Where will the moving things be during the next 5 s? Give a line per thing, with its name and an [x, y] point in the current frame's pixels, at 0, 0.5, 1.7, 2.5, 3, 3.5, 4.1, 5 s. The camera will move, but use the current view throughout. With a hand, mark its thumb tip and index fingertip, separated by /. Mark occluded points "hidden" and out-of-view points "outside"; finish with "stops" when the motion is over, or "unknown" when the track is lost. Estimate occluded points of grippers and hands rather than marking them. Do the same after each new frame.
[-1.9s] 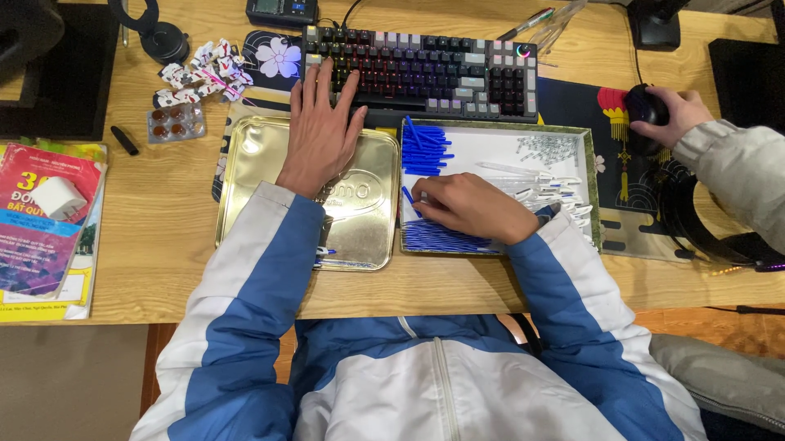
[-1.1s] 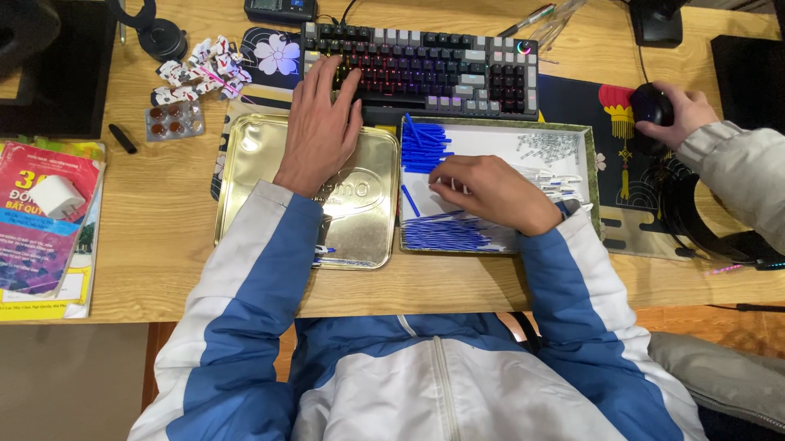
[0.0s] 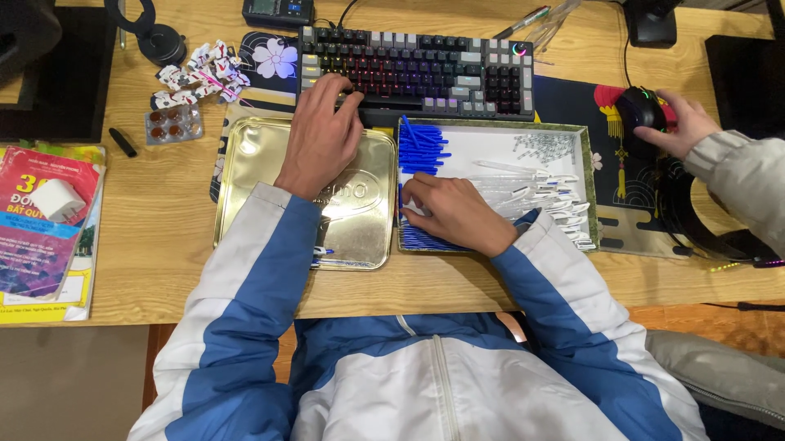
short blue plastic pen tube: [401, 200] [401, 202] [404, 200] [417, 174] [417, 182] stops
left hand: [353, 114]/[358, 98] [350, 108]/[350, 74] stops
right hand: [404, 210]/[411, 201] [406, 209]/[411, 201] [411, 210]/[407, 203] [432, 174]/[422, 165] [518, 199]/[513, 178] [525, 189]/[520, 182] [535, 187]/[529, 180] [534, 186]/[529, 181]

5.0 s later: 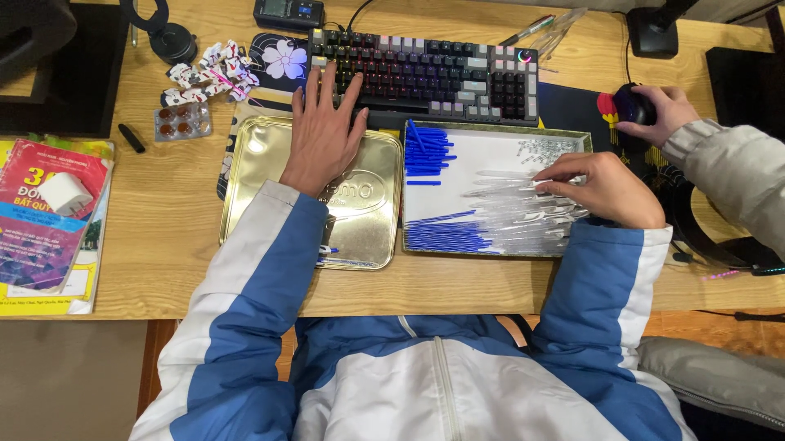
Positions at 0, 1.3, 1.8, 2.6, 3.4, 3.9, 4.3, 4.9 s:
right hand: [539, 190]/[534, 184] [538, 189]/[533, 184] [538, 190]/[532, 184] [537, 189]/[531, 185] [478, 96]/[484, 62] [469, 91]/[475, 60] [474, 110]/[473, 86] [465, 199]/[461, 197]

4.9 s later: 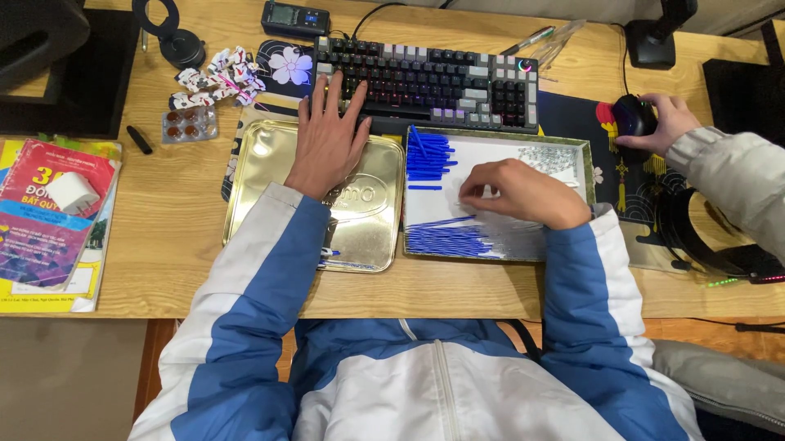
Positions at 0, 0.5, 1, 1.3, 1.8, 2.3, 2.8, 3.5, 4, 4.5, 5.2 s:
clear pen barrel with white clip: hidden hidden hidden hidden [511, 185] [513, 189] [512, 190] [510, 190] [510, 190] [510, 191] [511, 162]
right hand: [465, 204]/[461, 201] [474, 212]/[465, 206] [492, 199]/[484, 191] [500, 194]/[493, 183] [516, 191]/[511, 184] [521, 195]/[515, 191] [517, 196]/[514, 190] [514, 189]/[513, 188] [513, 188]/[512, 190] [515, 197]/[510, 191] [520, 172]/[522, 164]

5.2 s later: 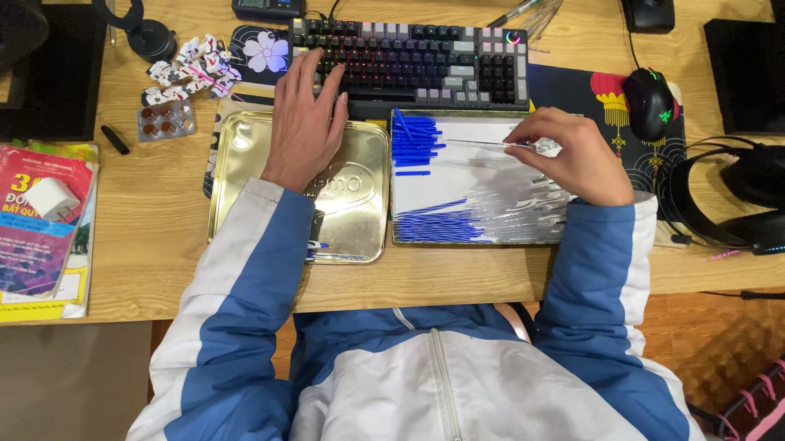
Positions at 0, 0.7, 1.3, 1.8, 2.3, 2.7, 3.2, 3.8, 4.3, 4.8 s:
clear pen barrel with white clip: [497, 143] [515, 164] [499, 179] [477, 172] [507, 161] [520, 172] hidden hidden hidden hidden
clear pen with white and blue clip: hidden hidden hidden hidden [324, 244] [330, 240] [350, 220] [417, 171] [416, 152] [415, 150]
left hand: [341, 94]/[341, 67] [343, 101]/[346, 77] [343, 101]/[350, 77] [435, 181]/[443, 166] [304, 100]/[333, 80] [347, 265]/[345, 240] [348, 234]/[356, 228] [409, 185]/[418, 175] [405, 165]/[420, 145] [400, 164]/[421, 132]
right hand: [507, 152]/[509, 144] [529, 173]/[523, 167] [506, 185]/[501, 180] [481, 174]/[476, 168] [510, 165]/[508, 161] [531, 176]/[524, 173] [500, 167]/[497, 166] [427, 180]/[422, 171] [418, 178]/[415, 165] [403, 200]/[406, 203]

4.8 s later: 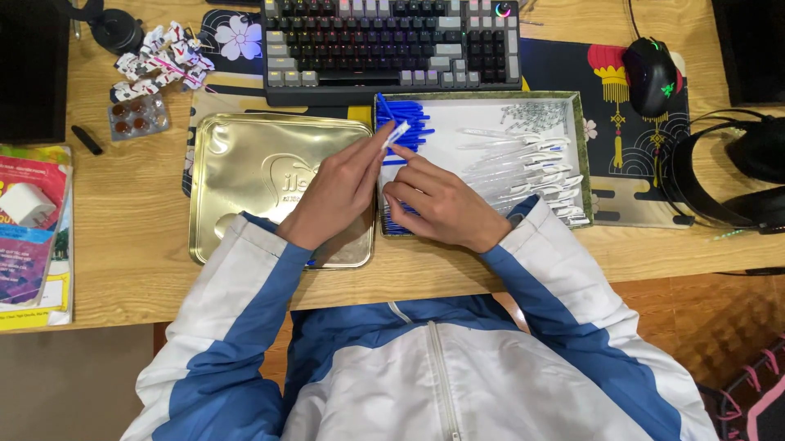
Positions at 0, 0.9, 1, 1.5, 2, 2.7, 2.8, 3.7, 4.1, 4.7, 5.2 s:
clear pen with white and blue clip: [388, 143] [386, 139] [385, 137] [387, 143] [378, 140] [378, 143] [377, 143] [377, 152] [362, 148] [356, 148] [378, 151]
thin blue ink refill: [428, 196] [428, 196] [428, 196] [428, 196] [428, 196] [428, 196] [428, 196] [428, 196] [428, 196] [405, 200] [405, 195]
left hand: [380, 156]/[402, 120] [372, 169]/[394, 120] [369, 170]/[392, 119] [371, 160]/[402, 142] [359, 163]/[381, 141] [355, 153]/[380, 129] [346, 153]/[381, 128] [347, 167]/[403, 145] [343, 165]/[385, 134] [358, 159]/[386, 137] [360, 157]/[382, 146]
right hand: [385, 195]/[389, 197] [376, 197]/[386, 201] [374, 197]/[387, 203] [416, 131]/[424, 161] [466, 116]/[465, 131] [404, 100]/[409, 88] [403, 113]/[399, 106] [426, 146]/[422, 137] [450, 154]/[445, 146] [420, 212]/[414, 207] [413, 198]/[411, 190]

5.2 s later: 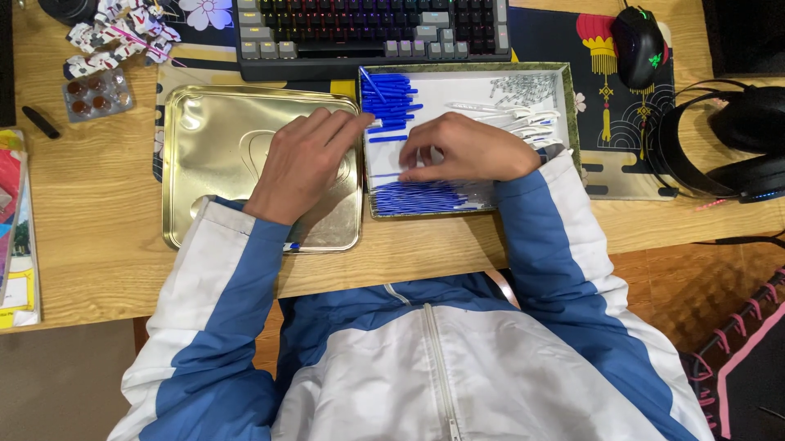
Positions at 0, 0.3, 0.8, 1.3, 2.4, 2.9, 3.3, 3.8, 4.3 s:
clear pen with white and blue clip: [370, 125] [376, 142] [378, 150] [377, 143] [380, 144] [380, 140] stops
left hand: [348, 134]/[371, 122] [368, 142]/[380, 146] [373, 147]/[381, 153] [367, 137]/[382, 141] [366, 144]/[387, 140] [366, 146]/[384, 138] stops
right hand: [406, 177]/[403, 169] [396, 169]/[389, 150] [397, 157]/[398, 161] [413, 145]/[411, 144] [402, 183]/[403, 176] [397, 192]/[400, 186] [402, 190]/[404, 183] [403, 171]/[404, 166] [400, 186]/[407, 181]

